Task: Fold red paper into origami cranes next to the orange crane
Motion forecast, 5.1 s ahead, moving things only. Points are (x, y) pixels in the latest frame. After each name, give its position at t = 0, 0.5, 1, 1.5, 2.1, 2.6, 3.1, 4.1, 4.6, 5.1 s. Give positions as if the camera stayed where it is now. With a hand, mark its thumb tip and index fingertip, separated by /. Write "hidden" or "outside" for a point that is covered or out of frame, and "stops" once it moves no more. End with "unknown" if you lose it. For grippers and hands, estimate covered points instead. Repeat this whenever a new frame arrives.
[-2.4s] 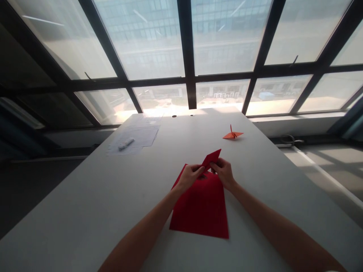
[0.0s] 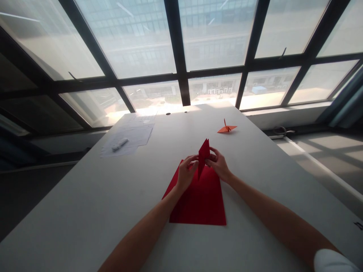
left hand: (199, 162)/(200, 156) (199, 162)/(200, 157) (204, 164)/(199, 158) (202, 162)/(201, 158) (203, 163)/(199, 161) (198, 161)/(198, 163) (202, 164)/(198, 161) (200, 162)/(199, 156) (201, 164)/(202, 159) (205, 167)/(206, 159)
right hand: (205, 160)/(206, 148) (204, 161)/(203, 160) (205, 159)/(204, 155) (204, 160)/(205, 158) (203, 162)/(203, 160) (206, 158)/(204, 158) (204, 161)/(203, 160) (206, 160)/(201, 158) (205, 159)/(203, 152) (208, 157)/(207, 155)

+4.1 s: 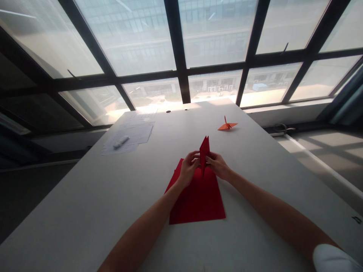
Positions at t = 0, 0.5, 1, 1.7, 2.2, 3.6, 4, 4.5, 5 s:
left hand: (201, 159)/(200, 153) (201, 161)/(203, 156) (205, 164)/(207, 156) (204, 162)/(204, 160) (201, 162)/(206, 159) (197, 157)/(191, 154) (201, 158)/(198, 154) (201, 162)/(204, 161) (200, 161)/(199, 155)

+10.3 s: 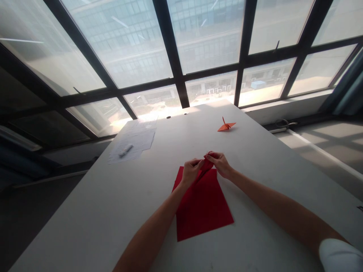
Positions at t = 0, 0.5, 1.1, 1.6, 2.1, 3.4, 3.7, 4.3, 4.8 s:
red origami crane: (207, 162) (205, 158) (207, 158) (208, 156) (208, 156) (196, 152) (195, 153) stops
left hand: (205, 161)/(206, 163) (203, 160)/(204, 158) (205, 163)/(204, 158) (205, 162)/(205, 161) (205, 162)/(204, 162) (198, 158)/(198, 157) stops
right hand: (206, 156)/(207, 158) (203, 160)/(201, 159) (204, 158)/(203, 159) (206, 158)/(205, 158) (206, 158)/(205, 158) (201, 162)/(203, 158) (201, 163)/(204, 160) (204, 161)/(203, 160) (203, 163)/(200, 161)

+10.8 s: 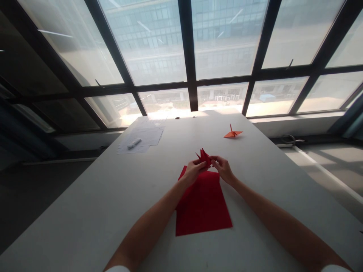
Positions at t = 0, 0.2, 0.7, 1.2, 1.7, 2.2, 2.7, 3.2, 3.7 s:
red origami crane: (205, 159) (204, 159) (205, 158) (205, 158) (205, 159) (203, 160) (206, 162) (208, 166) (208, 168)
left hand: (207, 162)/(209, 160) (206, 162)/(208, 160) (206, 163)/(208, 160) (206, 163)/(207, 160) (205, 163)/(209, 160) (209, 167)/(209, 164) (213, 172)/(209, 170) (210, 173)/(212, 174) (206, 171)/(211, 173)

